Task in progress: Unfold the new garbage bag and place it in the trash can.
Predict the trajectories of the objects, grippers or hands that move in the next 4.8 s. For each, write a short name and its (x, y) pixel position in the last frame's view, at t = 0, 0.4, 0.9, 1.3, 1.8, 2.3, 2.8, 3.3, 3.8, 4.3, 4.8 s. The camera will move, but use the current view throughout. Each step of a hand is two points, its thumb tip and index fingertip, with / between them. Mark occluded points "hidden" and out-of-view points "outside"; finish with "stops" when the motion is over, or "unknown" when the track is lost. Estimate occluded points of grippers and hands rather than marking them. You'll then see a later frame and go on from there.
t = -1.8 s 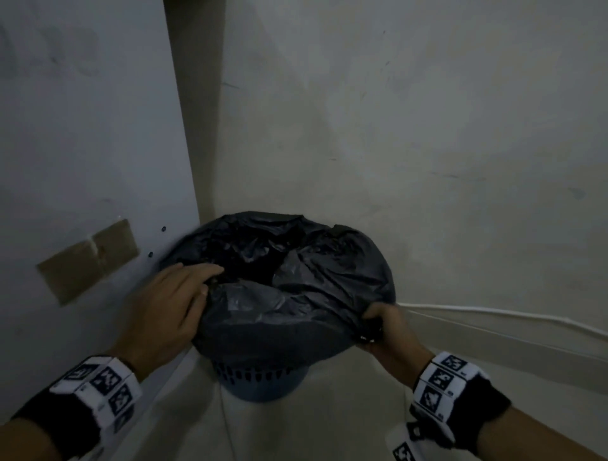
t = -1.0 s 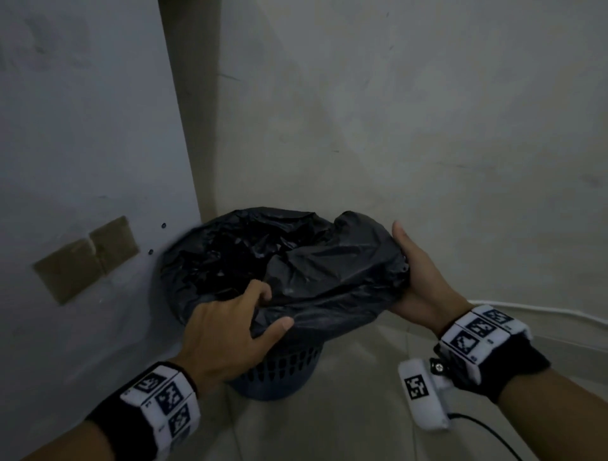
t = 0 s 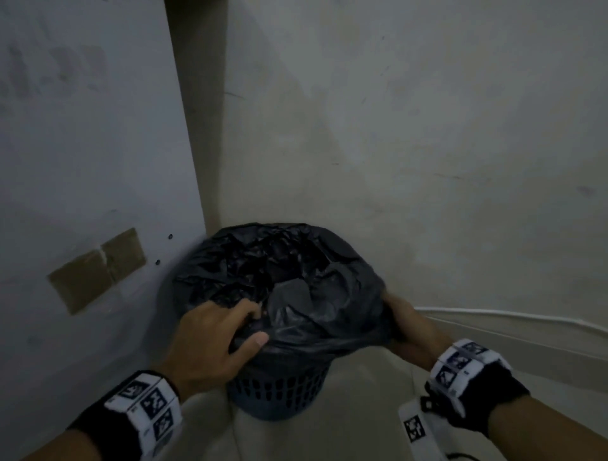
black garbage bag: (283, 290) (277, 305) (278, 308) (291, 321) (280, 317) (265, 315) (266, 306) (268, 306) (265, 305) (264, 298) (284, 315)
left hand: (264, 323)/(256, 322) (231, 305)/(237, 297) (260, 330)/(241, 335) (246, 328)/(221, 331) (240, 345)/(255, 367) (223, 367)/(205, 358) (231, 379)/(215, 381) (232, 401)/(219, 400) (263, 409)/(244, 421) (313, 384)/(316, 356) (259, 332)/(239, 335)
right hand: (375, 279)/(349, 290) (364, 313)/(357, 321) (359, 275)/(329, 306) (385, 283)/(385, 294) (344, 319)/(335, 344) (337, 355)/(340, 348) (321, 369)/(319, 371) (311, 379)/(312, 372) (313, 394)/(319, 386) (333, 376)/(333, 375) (360, 345)/(350, 367)

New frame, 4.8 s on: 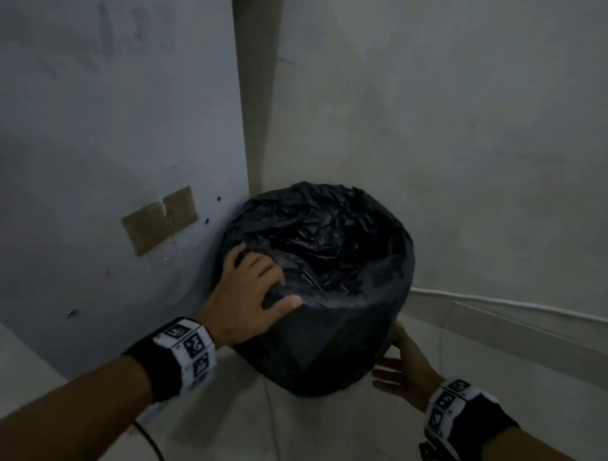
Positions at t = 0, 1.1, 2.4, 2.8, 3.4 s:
black garbage bag: (318, 280) (309, 275) (311, 274) (312, 276) (309, 266)
left hand: (296, 289)/(277, 292) (282, 290)/(295, 277) (321, 314)/(317, 287) (324, 303)/(296, 299) (325, 298)/(323, 279)
right hand: (390, 319)/(377, 339) (338, 381)/(343, 384) (349, 361)/(351, 370) (342, 351)/(341, 360) (363, 319)/(343, 330)

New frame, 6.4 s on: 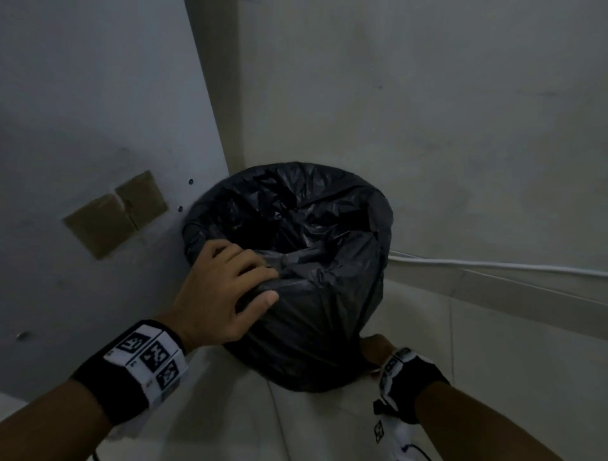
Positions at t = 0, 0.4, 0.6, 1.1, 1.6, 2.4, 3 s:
black garbage bag: (296, 266) (301, 264) (299, 268) (300, 272) (301, 279) (311, 277) (357, 275)
blue plastic trash can: hidden hidden hidden hidden (307, 328) (318, 320) (357, 332)
left hand: (276, 286)/(275, 276) (307, 288)/(294, 269) (277, 278)/(265, 274) (272, 267)/(274, 260) (204, 215)/(188, 228) (253, 190)/(258, 215) (273, 187)/(280, 210)
right hand: (360, 335)/(363, 336) (371, 303)/(359, 302) unknown

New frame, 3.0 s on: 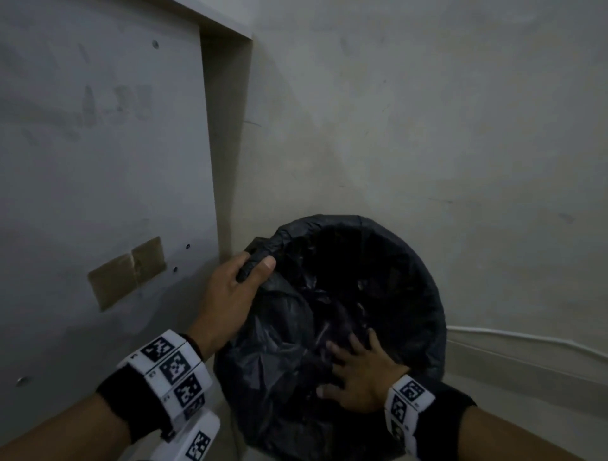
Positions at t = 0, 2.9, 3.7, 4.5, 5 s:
black garbage bag: (328, 328) (335, 349) (302, 336) (272, 335) (269, 297)
blue plastic trash can: (328, 371) (334, 390) (303, 383) (274, 380) (275, 354)
left hand: (269, 256)/(272, 273) (290, 276)/(270, 302) (228, 268)/(237, 278) (213, 273)/(203, 275) (222, 269)/(199, 269)
right hand: (319, 389)/(317, 354) (310, 380)/(310, 348) (346, 308)/(347, 287) (315, 296)/(342, 274) (334, 284)/(347, 267)

